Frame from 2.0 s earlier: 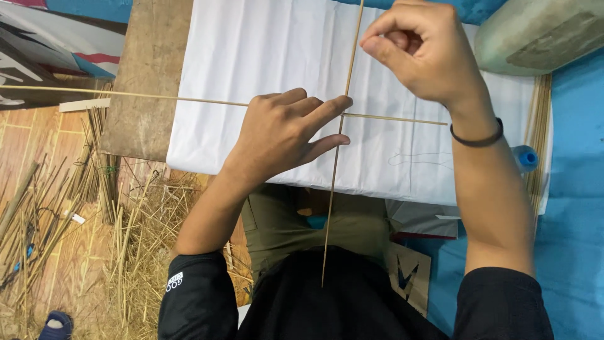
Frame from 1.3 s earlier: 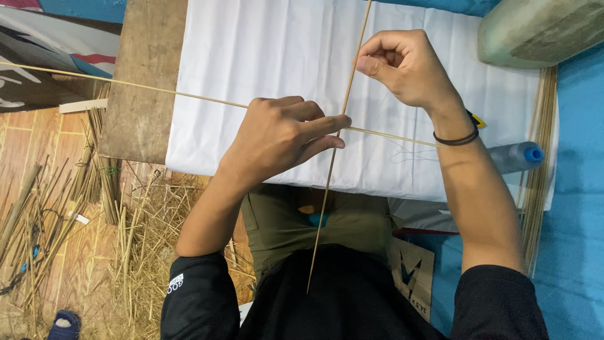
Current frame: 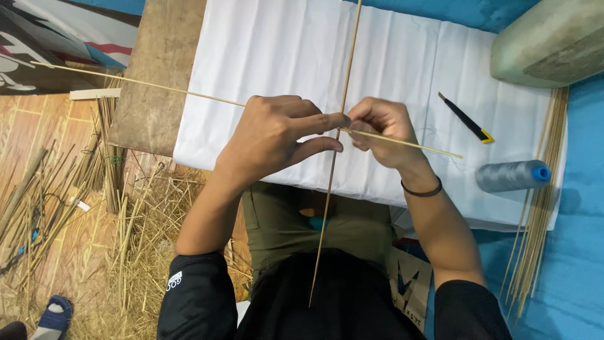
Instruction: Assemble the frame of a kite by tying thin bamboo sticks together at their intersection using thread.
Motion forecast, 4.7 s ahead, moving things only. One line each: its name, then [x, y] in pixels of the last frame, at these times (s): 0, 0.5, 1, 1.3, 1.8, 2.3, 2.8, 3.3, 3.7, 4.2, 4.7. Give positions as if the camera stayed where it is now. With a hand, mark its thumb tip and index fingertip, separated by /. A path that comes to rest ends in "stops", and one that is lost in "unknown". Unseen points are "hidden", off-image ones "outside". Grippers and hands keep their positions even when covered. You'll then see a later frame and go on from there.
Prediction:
crossed bamboo stick kite frame: [340, 128] [342, 130] [343, 133] [345, 121] [346, 106] [353, 105] [356, 96] [346, 80] [349, 89] [352, 123] [348, 136]
thin gray thread strand: [425, 130] [425, 131] [424, 132] [439, 150] [439, 150] [438, 148] [439, 147] [439, 145] [446, 147] [454, 150] [437, 138]
left hand: [341, 147]/[347, 120] [345, 150]/[350, 122] [339, 138]/[344, 123] [346, 133]/[332, 115] [367, 133]/[338, 101] [372, 126]/[339, 103] [358, 101]/[352, 90] [367, 94]/[341, 75] [358, 112]/[346, 77] [358, 141]/[357, 111] [351, 151]/[353, 129]
right hand: [353, 127]/[348, 127] [360, 120]/[358, 124] [351, 115]/[345, 123] [351, 109]/[350, 115] [352, 95]/[354, 98] [353, 94]/[354, 95] [358, 80]/[357, 84] [353, 67]/[352, 72] [361, 72]/[359, 73] [365, 110]/[364, 107] [355, 119]/[355, 120]

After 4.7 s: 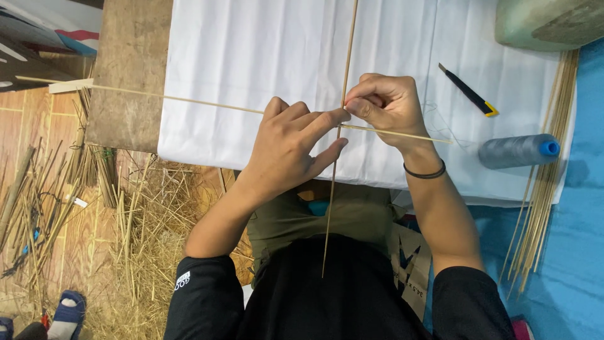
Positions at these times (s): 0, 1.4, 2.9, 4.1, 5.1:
crossed bamboo stick kite frame: [340, 125] [320, 123] [319, 123] [314, 123] [313, 113]
thin gray thread strand: [439, 121] [436, 125] [440, 144] [426, 149] [426, 145]
left hand: [343, 140]/[344, 116] [322, 132]/[320, 122] [320, 135]/[316, 123] [317, 131]/[315, 123] [313, 117]/[291, 107]
right hand: [347, 104]/[347, 104] [336, 144]/[337, 140] [332, 125]/[318, 98] [321, 133]/[315, 129] [333, 107]/[324, 107]

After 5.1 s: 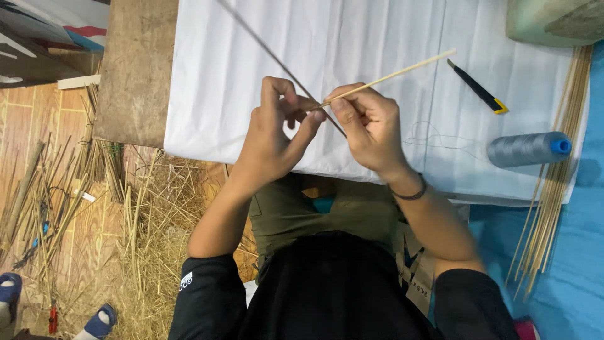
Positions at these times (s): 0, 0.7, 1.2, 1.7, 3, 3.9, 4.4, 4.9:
crossed bamboo stick kite frame: [320, 106] [310, 119] [246, 96] [246, 100] [309, 127] [307, 125] [308, 128] [317, 132]
thin gray thread strand: [434, 140] [410, 80] [402, 58] [370, 105] [443, 162] [449, 171] [442, 168] [439, 168]
left hand: [320, 110]/[298, 100] [311, 121]/[309, 117] [246, 97]/[241, 95] [247, 104]/[240, 100] [298, 134]/[301, 128] [297, 133]/[300, 126] [299, 136]/[301, 128] [307, 139]/[310, 132]
right hand: [340, 100]/[331, 100] [354, 100]/[353, 97] [564, 35]/[561, 35] unknown

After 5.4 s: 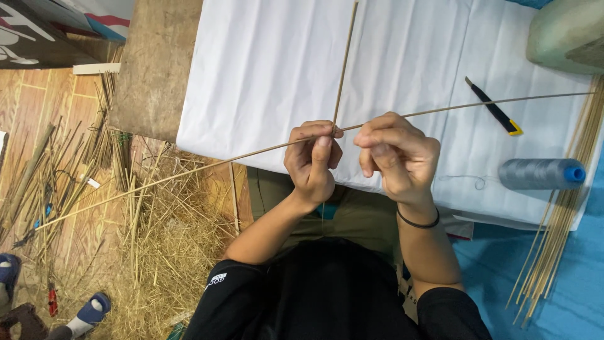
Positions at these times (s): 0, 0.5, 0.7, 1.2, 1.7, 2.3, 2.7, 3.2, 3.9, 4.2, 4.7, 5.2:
crossed bamboo stick kite frame: [334, 130] [337, 129] [337, 128] [340, 128] [341, 130] [346, 131] [342, 131] [338, 129] [333, 126] [334, 123] [330, 124] [325, 121]
thin gray thread strand: [460, 177] [460, 175] [459, 175] [458, 177] [456, 183] [460, 184] [414, 161] [360, 136] [364, 150] [356, 156] [350, 157] [348, 150]
left hand: [323, 137]/[327, 130] [326, 137]/[331, 130] [326, 135]/[330, 128] [329, 136]/[333, 128] [332, 137]/[334, 129] [336, 139]/[342, 122] [332, 138]/[340, 130] [326, 135]/[334, 127] [323, 133]/[329, 127] [329, 133]/[324, 124] [325, 131]/[325, 123] [317, 126]/[320, 114]
right hand: [378, 138]/[364, 140] [356, 131]/[358, 122] [353, 128]/[358, 122] [353, 123]/[383, 110] [353, 126]/[362, 99] [358, 127]/[360, 121] [353, 134]/[364, 123] [375, 142]/[382, 128] [389, 179]/[394, 171] [375, 182]/[381, 177] [370, 183]/[374, 178] [371, 176]/[375, 171]

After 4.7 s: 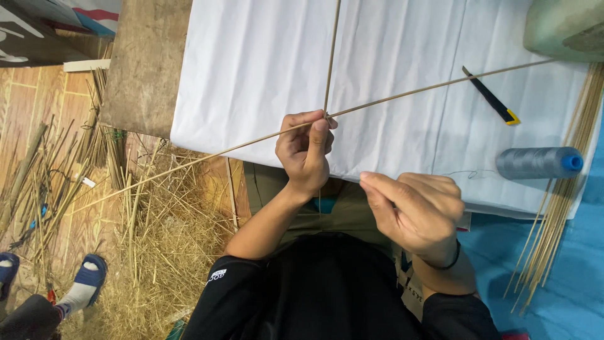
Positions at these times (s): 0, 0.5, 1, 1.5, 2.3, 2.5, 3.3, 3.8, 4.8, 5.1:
crossed bamboo stick kite frame: [326, 116] [320, 113] [320, 113] [316, 110] [311, 108] [310, 103] [308, 94] [304, 95] [301, 85] [303, 87]
black and yellow utility knife: [491, 96] [491, 96] [491, 96] [491, 96] [491, 96] [491, 96] [491, 96] [491, 96] [460, 92] [397, 99]
thin gray thread strand: [345, 149] [343, 142] [344, 143] [338, 147] [336, 144] [338, 135] [339, 125] [337, 132] [377, 158] [367, 153]
left hand: [321, 124]/[320, 116] [312, 119]/[315, 106] [310, 117]/[314, 101] [314, 115]/[317, 105] [311, 111]/[313, 107] [308, 105]/[311, 102] [312, 100]/[312, 85] [305, 97]/[308, 89] [305, 92]/[304, 80] [310, 97]/[306, 82]
right hand: [366, 175]/[370, 170] [367, 168]/[371, 163] [367, 170]/[371, 165] [356, 171]/[359, 164] [355, 168]/[358, 162] [360, 159]/[362, 154] [363, 149]/[364, 142] [363, 158]/[366, 148] [470, 98]/[467, 86] [409, 106]/[400, 91]

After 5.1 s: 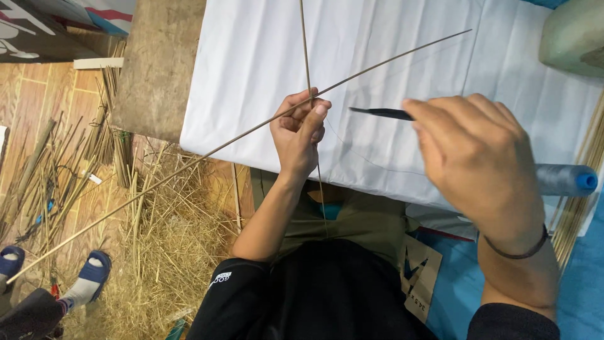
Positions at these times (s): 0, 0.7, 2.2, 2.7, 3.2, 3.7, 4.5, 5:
crossed bamboo stick kite frame: [311, 97] [312, 100] [313, 101] [321, 100] [314, 100] [321, 98] [338, 111] [343, 110]
black and yellow utility knife: [406, 115] [391, 102] [462, 116] [467, 122] stops
thin gray thread strand: [373, 163] [353, 152] [363, 161] [444, 178] [408, 178] [394, 166] [353, 113] [355, 104]
left hand: [319, 107]/[315, 93] [324, 110]/[316, 93] [329, 111]/[318, 93] [336, 111]/[327, 92] [313, 105]/[321, 91] [315, 100]/[322, 92] [333, 122]/[338, 117] [336, 121]/[342, 116]
right hand: [417, 121]/[408, 106] [378, 114]/[363, 94] [457, 121]/[461, 114] [345, 148]/[349, 112] [411, 145]/[406, 142] [411, 173]/[411, 158] [361, 114]/[364, 113] [370, 113]/[365, 110]

